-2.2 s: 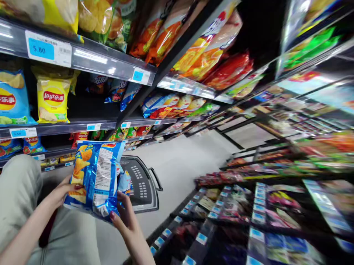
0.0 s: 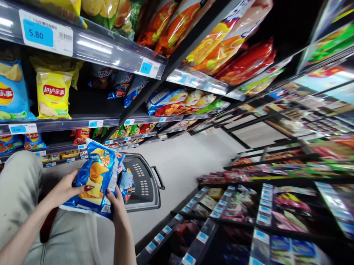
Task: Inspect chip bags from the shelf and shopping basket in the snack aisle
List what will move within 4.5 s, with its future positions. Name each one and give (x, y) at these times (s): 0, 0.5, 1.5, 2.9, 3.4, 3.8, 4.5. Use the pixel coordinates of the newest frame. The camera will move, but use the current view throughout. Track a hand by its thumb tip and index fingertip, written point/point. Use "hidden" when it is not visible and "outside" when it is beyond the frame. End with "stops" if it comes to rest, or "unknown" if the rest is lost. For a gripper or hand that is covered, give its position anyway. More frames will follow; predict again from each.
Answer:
blue chip bag: (95, 179) (92, 180) (139, 185) (141, 187) stops
blue chip bag: (136, 90) (136, 90) (136, 90) hidden hidden (129, 169) (79, 164)
left hand: (89, 185)/(90, 170) (87, 178)/(85, 171) (77, 175)/(77, 169) unknown
right hand: (106, 190)/(107, 176) (107, 185)/(105, 179) (148, 163)/(149, 163) unknown

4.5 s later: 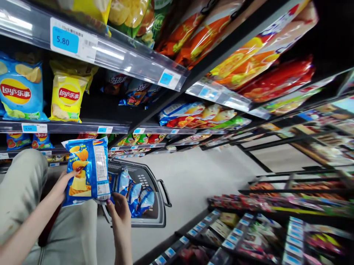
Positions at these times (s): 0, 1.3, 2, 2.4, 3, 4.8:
blue chip bag: (87, 171) (86, 178) (89, 177) (88, 175) (88, 181) (93, 191)
left hand: (81, 171)/(82, 167) (80, 168)/(85, 171) (75, 179)/(77, 169) (77, 174)/(78, 167) (81, 170)/(83, 169) (88, 184)/(86, 164)
right hand: (108, 198)/(111, 196) (106, 202)/(101, 201) (104, 210)/(102, 203) (107, 211)/(105, 203) (109, 206)/(104, 208) unknown

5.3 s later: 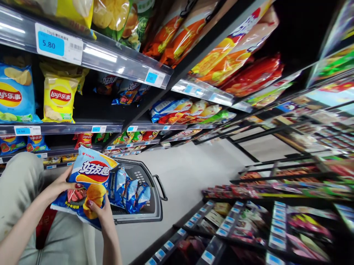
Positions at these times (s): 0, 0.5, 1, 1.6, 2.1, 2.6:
blue chip bag: (87, 185) (89, 184) (92, 194) (100, 197) (105, 201) (98, 211)
left hand: (81, 183)/(80, 162) (85, 187)/(86, 173) (83, 199)/(88, 181) (86, 208)/(94, 189) (89, 213)/(101, 183) (77, 218)/(90, 185)

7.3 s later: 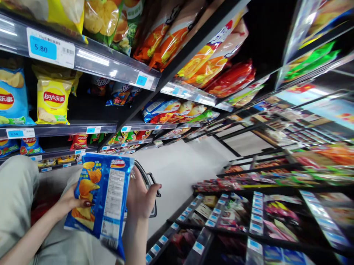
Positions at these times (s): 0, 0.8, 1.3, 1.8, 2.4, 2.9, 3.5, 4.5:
blue chip bag: (101, 200) (100, 176) (79, 178) (89, 193) (76, 237) (80, 213) (83, 216) (93, 193)
left hand: (91, 201)/(95, 183) (87, 186)/(83, 166) (69, 187)/(74, 170) (75, 189)/(81, 174) (72, 201)/(76, 189) (66, 188)/(61, 191) (60, 168)/(60, 163) (71, 175)/(76, 174)
right hand: (156, 182)/(127, 164) (97, 192)/(112, 183) (104, 205)/(108, 192) (96, 209)/(101, 189) (99, 247)/(88, 208) (119, 202)/(116, 201) (124, 192)/(124, 199) (120, 193)/(120, 186)

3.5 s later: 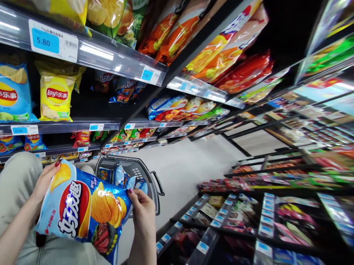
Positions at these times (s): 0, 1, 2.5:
blue chip bag: (86, 211) (95, 189) (76, 190)
left hand: (63, 164)/(63, 160) (73, 172)/(78, 171) (73, 173)/(89, 175)
right hand: (128, 189)/(127, 196) (123, 190)/(123, 184) (110, 201)/(116, 187)

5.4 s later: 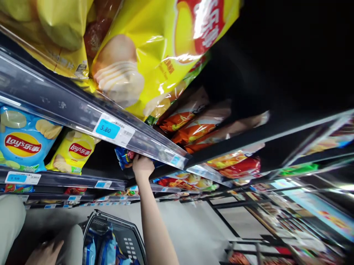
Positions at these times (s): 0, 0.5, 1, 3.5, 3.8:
blue chip bag: (126, 157) hidden hidden outside hidden
right hand: (138, 155)/(138, 157) (122, 225)/(116, 237) unknown

